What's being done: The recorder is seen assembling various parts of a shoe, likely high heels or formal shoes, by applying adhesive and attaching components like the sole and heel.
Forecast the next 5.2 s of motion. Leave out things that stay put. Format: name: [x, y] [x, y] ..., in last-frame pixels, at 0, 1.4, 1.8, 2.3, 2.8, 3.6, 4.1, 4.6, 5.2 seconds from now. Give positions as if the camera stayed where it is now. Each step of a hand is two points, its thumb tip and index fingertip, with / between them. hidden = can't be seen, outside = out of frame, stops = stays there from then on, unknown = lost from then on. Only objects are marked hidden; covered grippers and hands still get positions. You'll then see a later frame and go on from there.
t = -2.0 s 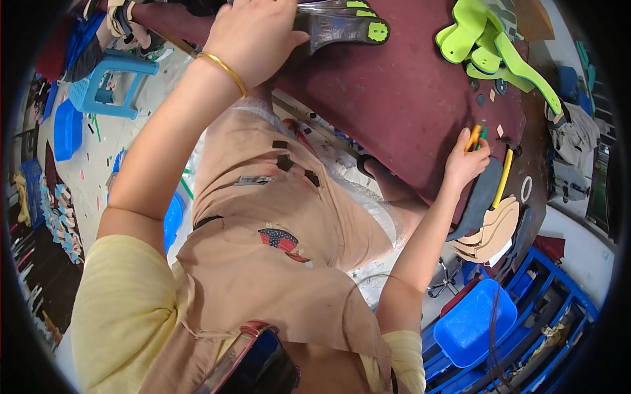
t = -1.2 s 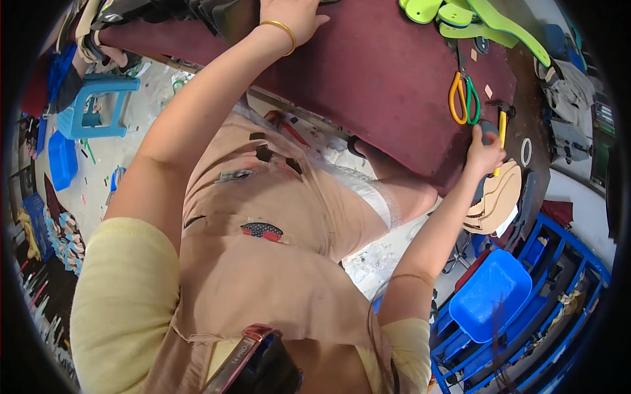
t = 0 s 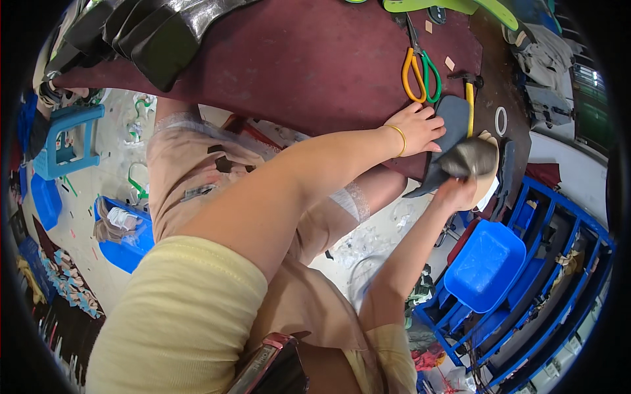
metallic leather piece with gray backing: [465, 160] [300, 55] [300, 54] [305, 59] [262, 57] [242, 79] [224, 103] [236, 105] [255, 127]
green insole with white underside: [491, 8] [491, 8] outside [517, 19] [450, 117] [372, 103] [370, 101] [342, 112] [350, 118]
left hand: [436, 149]/[442, 131] [326, 35]/[337, 35] [326, 35]/[331, 37] [325, 39]/[330, 39] [275, 40]/[297, 37] unknown
right hand: [473, 179]/[473, 170] [474, 11]/outside [483, 8]/outside outside [450, 126]/[407, 85] [337, 132]/[342, 104] [325, 126]/[337, 100] [340, 143]/[350, 103] [341, 120]/[350, 95]

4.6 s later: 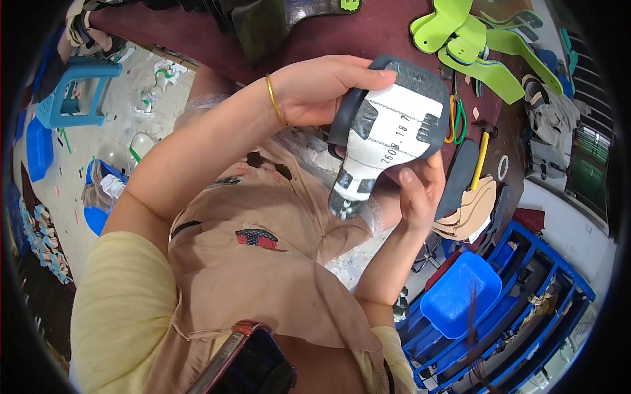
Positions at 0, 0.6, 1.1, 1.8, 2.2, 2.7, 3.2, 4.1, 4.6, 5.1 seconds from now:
metallic leather piece with gray backing: [350, 113] [351, 137] [393, 143] [388, 142] [407, 119] [395, 127] [361, 116] [380, 149] [368, 75] [348, 71]
green insole with white underside: [386, 136] [389, 142] [407, 163] [407, 161] [403, 149] [400, 151] [379, 133] [378, 130] [386, 70] [367, 89]
left hand: [393, 74]/[409, 89] [410, 94]/[414, 120] [384, 141]/[387, 146] [386, 136]/[387, 140] [398, 136]/[395, 135] [385, 144]/[379, 143] [406, 89]/[422, 116] [409, 112]/[411, 123] [406, 96]/[401, 96] [386, 77]/[390, 92]
right hand: [406, 167]/[416, 136] [409, 149]/[409, 127] [448, 151]/[433, 128] [452, 156]/[439, 127] [443, 151]/[434, 124] [435, 152]/[429, 126] [403, 155]/[401, 121] [398, 128]/[398, 109] [393, 111]/[396, 93] [385, 144]/[375, 126]

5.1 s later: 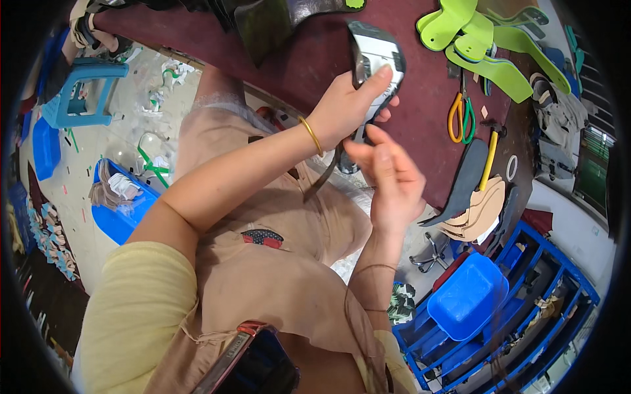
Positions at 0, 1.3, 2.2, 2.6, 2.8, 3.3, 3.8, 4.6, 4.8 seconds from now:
metallic leather piece with gray backing: [353, 69] [367, 82] [357, 89] [368, 100] [366, 104] [392, 83] [399, 94] [427, 128] [424, 126]
green insole with white underside: [373, 87] [383, 101] [372, 115] [396, 103] [391, 103] [405, 105] [405, 109] [416, 130] [414, 129]
left hand: [392, 74]/[397, 89] [399, 81]/[401, 118] [393, 102]/[393, 118] [404, 124]/[407, 113] [400, 121]/[404, 121] [396, 107]/[405, 119] [392, 164]/[419, 167] [419, 122]/[424, 115] [416, 121]/[417, 111]
right hand: [391, 143]/[382, 124] [444, 130]/[421, 142] [356, 137]/[372, 119] [434, 123]/[404, 108] [419, 124]/[397, 111] [428, 124]/[405, 107] [424, 104]/[399, 102] [441, 144]/[437, 150] [430, 141]/[428, 149]

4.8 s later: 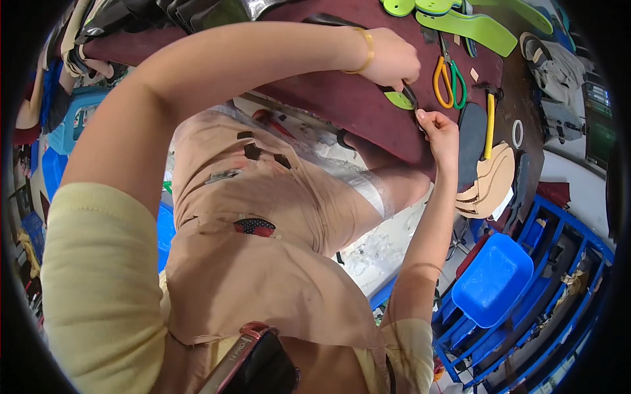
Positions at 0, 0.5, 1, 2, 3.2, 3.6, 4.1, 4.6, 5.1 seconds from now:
scissors with yellow and green handles: [448, 72] [448, 72] [448, 72] [448, 72] [375, 121] [371, 113] [396, 49] stops
metallic leather piece with gray backing: [408, 96] [434, 101] [376, 77] [297, 140] [311, 148] [307, 149] [314, 138] [320, 136] [316, 141]
green insole with white underside: [396, 98] [411, 108] [378, 103] [315, 123] [321, 129] [317, 130] [320, 122] [325, 120] [323, 125]
left hand: [396, 89]/[396, 79] [399, 104]/[389, 85] [364, 101]/[355, 83] [360, 87]/[350, 94] [350, 66]/[359, 80] [351, 71]/[361, 82] [345, 44]/[358, 56] [349, 42]/[359, 55] [354, 48]/[365, 60]
right hand: [419, 110]/[419, 120] [468, 120]/[463, 123] [450, 132]/[449, 130] [373, 99]/[375, 98] [353, 139]/[372, 114] [352, 137]/[371, 108] [381, 81]/[376, 63] [353, 104]/[366, 100] [398, 75]/[392, 84]

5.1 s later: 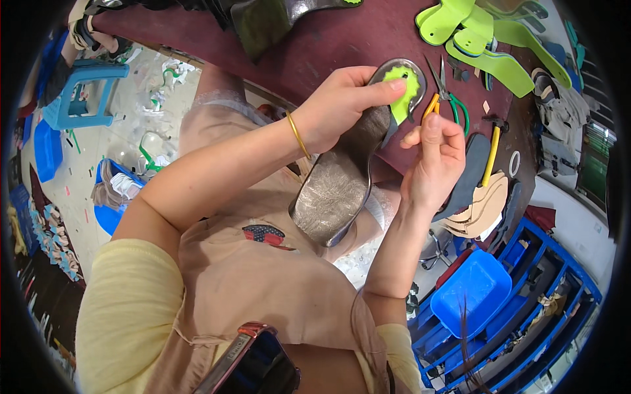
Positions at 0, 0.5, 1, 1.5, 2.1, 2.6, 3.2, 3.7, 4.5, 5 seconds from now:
scissors with yellow and green handles: [444, 98] [444, 98] [444, 98] [444, 98] [444, 98] [443, 98] [457, 105] [410, 41] [444, 117] [446, 117]
metallic leather piece with gray backing: [347, 165] [340, 165] [349, 153] [343, 184] [350, 181] [336, 65] [338, 65] [337, 77] [313, 8] outside
green insole with white underside: [357, 151] [354, 152] [354, 140] [352, 166] [373, 166] [352, 72] [351, 73] [341, 77] [321, 7] outside
left hand: [402, 83]/[406, 94] [412, 100]/[409, 104] [398, 77]/[390, 79] [389, 71]/[402, 124] [409, 122]/[405, 150] [412, 113]/[421, 75] [403, 105]/[412, 73] [344, 71]/[332, 42] [303, 36]/[288, 22] [303, 32]/[329, 7]
right hand: [434, 117]/[425, 122] [405, 113]/[390, 121] [374, 120]/[392, 109] [383, 135]/[418, 87] [420, 133]/[411, 106] [428, 115]/[451, 113] [474, 113]/[453, 103] [423, 49]/[399, 48] [438, 121]/[449, 119] [352, 85]/[366, 68]

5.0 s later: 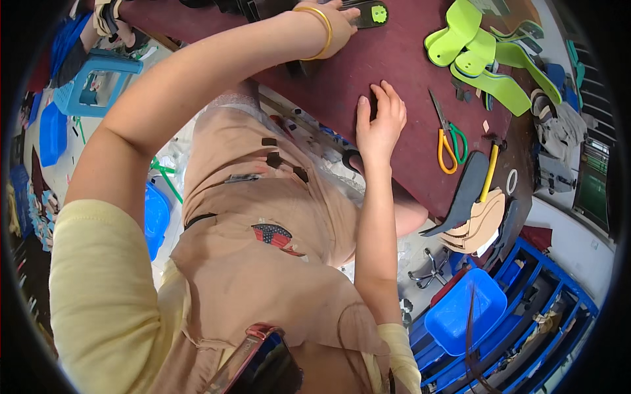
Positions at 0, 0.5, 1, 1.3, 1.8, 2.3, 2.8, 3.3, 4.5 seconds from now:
metallic leather piece with gray backing: [359, 16] [323, 47] [323, 47] [323, 47] [360, 32] [324, 42] stops
green insole with white underside: [365, 15] [327, 46] [327, 46] [327, 46] [363, 33] [329, 40] stops
metallic leather piece with gray backing: [467, 190] [467, 190] [467, 190] [467, 190] [460, 190] [459, 195] [468, 178] [465, 182] [479, 168]
left hand: [323, 47]/[348, 26] [398, 136]/[406, 119] [389, 124]/[401, 112] [379, 99]/[391, 82] [345, 68]/[342, 33] [438, 185]/[442, 176] [453, 184]/[466, 178] [456, 199]/[468, 180] [443, 141]/[460, 119]
right hand: [364, 100]/[377, 85] outside outside [472, 281]/[488, 232] [463, 169]/[469, 172] [464, 171]/[468, 173] [471, 180]/[470, 180] [477, 175]/[479, 181] [514, 205]/[508, 202]

